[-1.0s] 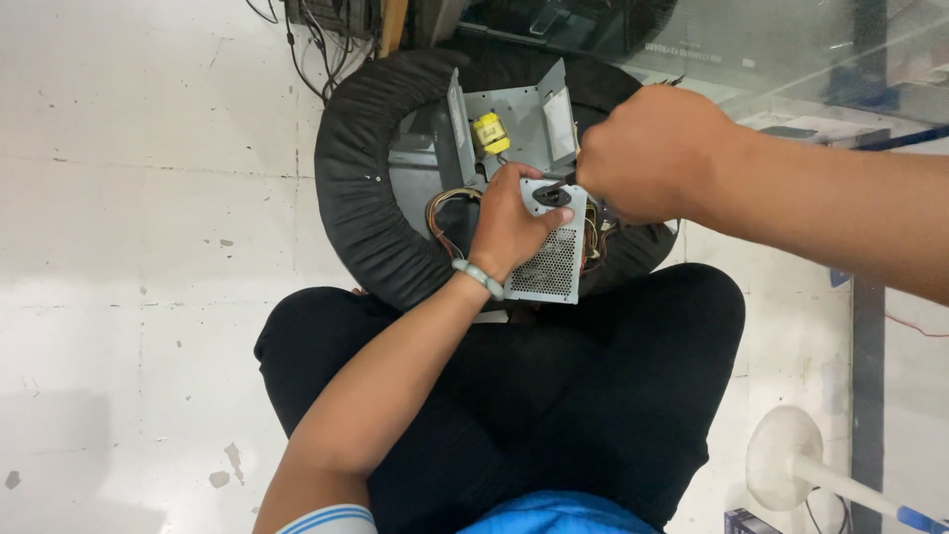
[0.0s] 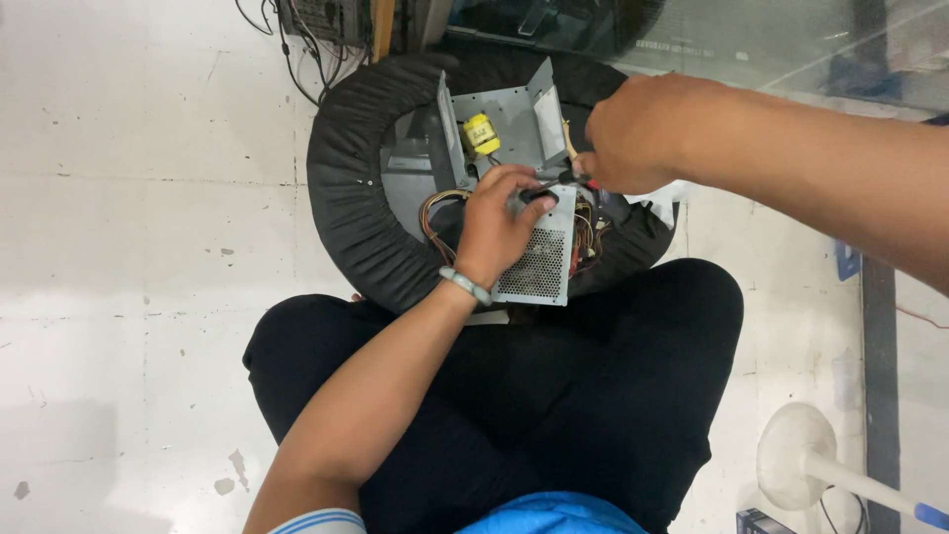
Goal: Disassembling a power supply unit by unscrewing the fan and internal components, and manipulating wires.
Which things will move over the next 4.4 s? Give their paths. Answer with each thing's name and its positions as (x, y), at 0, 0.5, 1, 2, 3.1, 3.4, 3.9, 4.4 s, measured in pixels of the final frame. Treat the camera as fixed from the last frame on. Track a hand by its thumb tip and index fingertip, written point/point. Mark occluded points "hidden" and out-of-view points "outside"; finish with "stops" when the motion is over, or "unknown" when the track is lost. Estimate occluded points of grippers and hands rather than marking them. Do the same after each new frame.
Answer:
dark-handled screwdriver: hidden hidden hidden (548, 185) (549, 169) (550, 164) (545, 179) (535, 180)
left hand: (551, 201)/(540, 188) (551, 200)/(525, 180) (552, 202)/(529, 184) (555, 219)/(529, 158) (531, 180)/(541, 185) (545, 176)/(562, 137) (551, 188)/(550, 194) (548, 197)/(553, 187)
right hand: (577, 163)/(623, 148) (564, 164)/(626, 177) (552, 171)/(593, 163) (567, 187)/(611, 171) (544, 159)/(551, 159) (560, 146)/(572, 122) (583, 160)/(533, 160) (545, 181)/(573, 161)

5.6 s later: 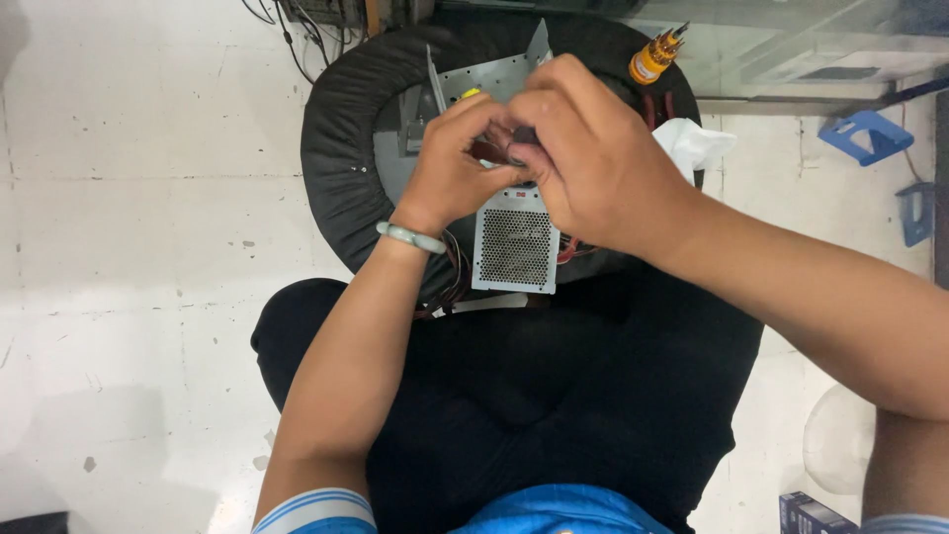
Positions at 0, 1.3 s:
dark-handled screwdriver: (519, 141) (537, 126)
right hand: (525, 138)/(520, 127) (546, 134)/(558, 88)

